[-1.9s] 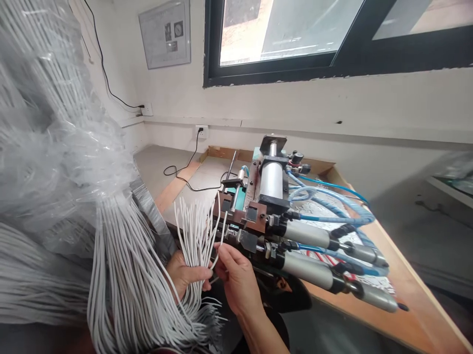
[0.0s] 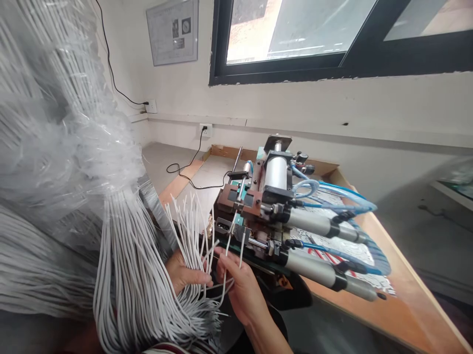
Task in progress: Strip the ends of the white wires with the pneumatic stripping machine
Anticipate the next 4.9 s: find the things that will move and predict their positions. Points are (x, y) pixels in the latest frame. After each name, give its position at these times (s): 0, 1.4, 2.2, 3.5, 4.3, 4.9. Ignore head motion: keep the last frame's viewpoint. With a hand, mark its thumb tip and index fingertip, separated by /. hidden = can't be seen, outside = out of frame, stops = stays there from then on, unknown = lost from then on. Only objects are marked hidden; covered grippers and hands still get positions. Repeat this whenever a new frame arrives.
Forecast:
bundle of white wires: (194, 252) (192, 250) (186, 247) (185, 243) (184, 246) (185, 249)
left hand: (211, 279)/(208, 271) (210, 270)/(207, 266) (205, 257)/(202, 254) (203, 249)/(200, 251) (203, 249)/(203, 246) (209, 260)/(206, 258)
right hand: (222, 252)/(215, 251) (214, 275)/(215, 281) (226, 256)/(219, 261) (221, 281)/(220, 295) (205, 313)/(199, 319) (213, 284)/(198, 313)

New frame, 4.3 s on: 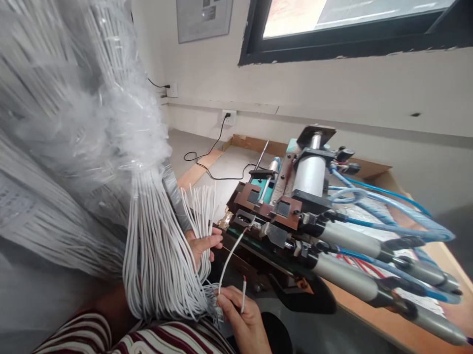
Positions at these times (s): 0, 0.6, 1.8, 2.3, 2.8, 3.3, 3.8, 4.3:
bundle of white wires: (201, 231) (203, 234) (210, 235) (208, 238) (213, 250) (212, 255) (207, 244) (194, 233)
red-handled cutting pliers: hidden hidden hidden hidden (283, 337) (256, 318) (307, 320) hidden
left hand: (221, 237)/(220, 234) (227, 248)/(224, 246) (228, 254)/(226, 248) (223, 261)/(221, 256) (226, 279)/(228, 273) (223, 284)/(228, 279) (224, 264)/(225, 256) (208, 235)/(211, 234)
right hand: (218, 297)/(211, 300) (229, 272)/(211, 295) (394, 300)/(379, 297) unknown

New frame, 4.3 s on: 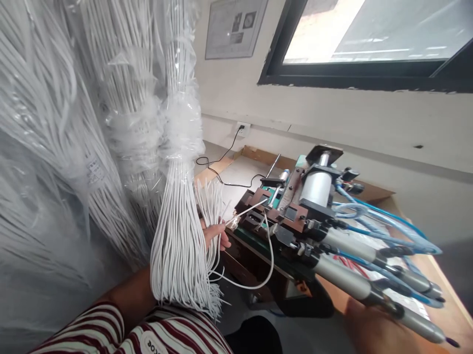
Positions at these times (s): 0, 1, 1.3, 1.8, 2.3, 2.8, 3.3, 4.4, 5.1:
bundle of white wires: (211, 222) (221, 221) (220, 221) (225, 222) (226, 216) (234, 216) (235, 218) (234, 229) (227, 227)
left hand: (226, 224)/(227, 225) (236, 227)/(231, 230) (236, 226)/(229, 226) (242, 229)/(238, 231) (243, 221)/(239, 221) (249, 217)/(247, 224) (250, 224)/(245, 225) (252, 241)/(249, 238) (243, 237)/(239, 237)
right hand: (345, 291)/(337, 303) (261, 233)/(251, 234) (262, 231)/(251, 232) (261, 233)/(253, 233) (265, 228)/(256, 230) (258, 235)/(251, 237) (264, 232)/(257, 235) (261, 225)/(249, 226) (258, 232)/(248, 234)

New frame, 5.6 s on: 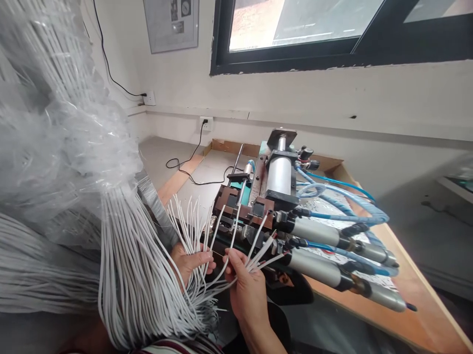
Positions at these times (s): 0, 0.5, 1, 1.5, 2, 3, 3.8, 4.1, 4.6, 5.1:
left hand: (213, 252)/(210, 252) (213, 252)/(210, 251) (213, 252)/(210, 252) (213, 249)/(213, 252) (217, 253)/(213, 253) (214, 245)/(214, 247) (207, 241)/(208, 239) (212, 249)/(214, 248) (221, 268)/(217, 265) (215, 261)/(215, 259)
right hand: (230, 250)/(228, 252) (230, 252)/(228, 254) (231, 248)/(230, 251) (230, 249)/(226, 253) (225, 243)/(217, 245) (230, 245)/(226, 245) (226, 255)/(221, 262) (216, 277)/(211, 295) (209, 281)/(207, 301) (224, 274)/(211, 288)

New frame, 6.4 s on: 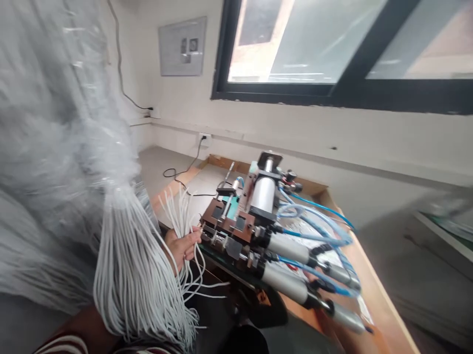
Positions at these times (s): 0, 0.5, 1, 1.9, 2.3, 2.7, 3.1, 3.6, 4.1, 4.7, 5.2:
bundle of white wires: (183, 231) (182, 220) (192, 216) (198, 215) (181, 230) (173, 232) (165, 231) (169, 228) (171, 232) (174, 248) (169, 241)
red-handled cutting pliers: hidden hidden (316, 236) hidden hidden (321, 299) stops
left hand: (200, 231)/(197, 231) (200, 220)/(201, 223) (210, 217)/(211, 220) (215, 216)/(216, 218) (199, 230)/(200, 231) (193, 233)/(191, 234) (184, 230)/(184, 229) (185, 227)/(186, 229) (182, 227)/(190, 226) (187, 256)/(190, 261) (181, 238)/(189, 247)

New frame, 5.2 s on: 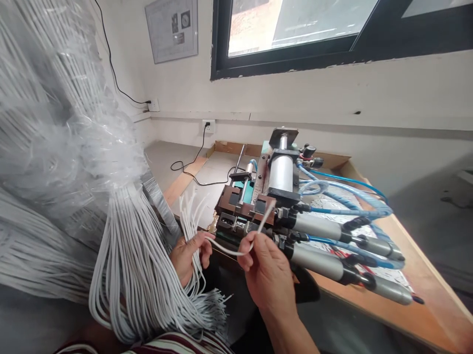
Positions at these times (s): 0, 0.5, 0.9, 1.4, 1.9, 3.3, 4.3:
bundle of white wires: (191, 236) (181, 228) (183, 225) (177, 228) (195, 236) (196, 238) (201, 242)
left hand: (203, 231)/(212, 239) (193, 221)/(201, 236) (198, 223)/(203, 238) (192, 221)/(198, 234) (204, 224)/(208, 235) (209, 240)/(206, 239) (215, 245)/(214, 246)
right hand: (259, 236)/(248, 241) (238, 234)/(232, 234) (236, 232)/(231, 231) (225, 262)/(221, 268) (211, 273)/(198, 273) (228, 244)/(223, 245) (224, 237)/(218, 239)

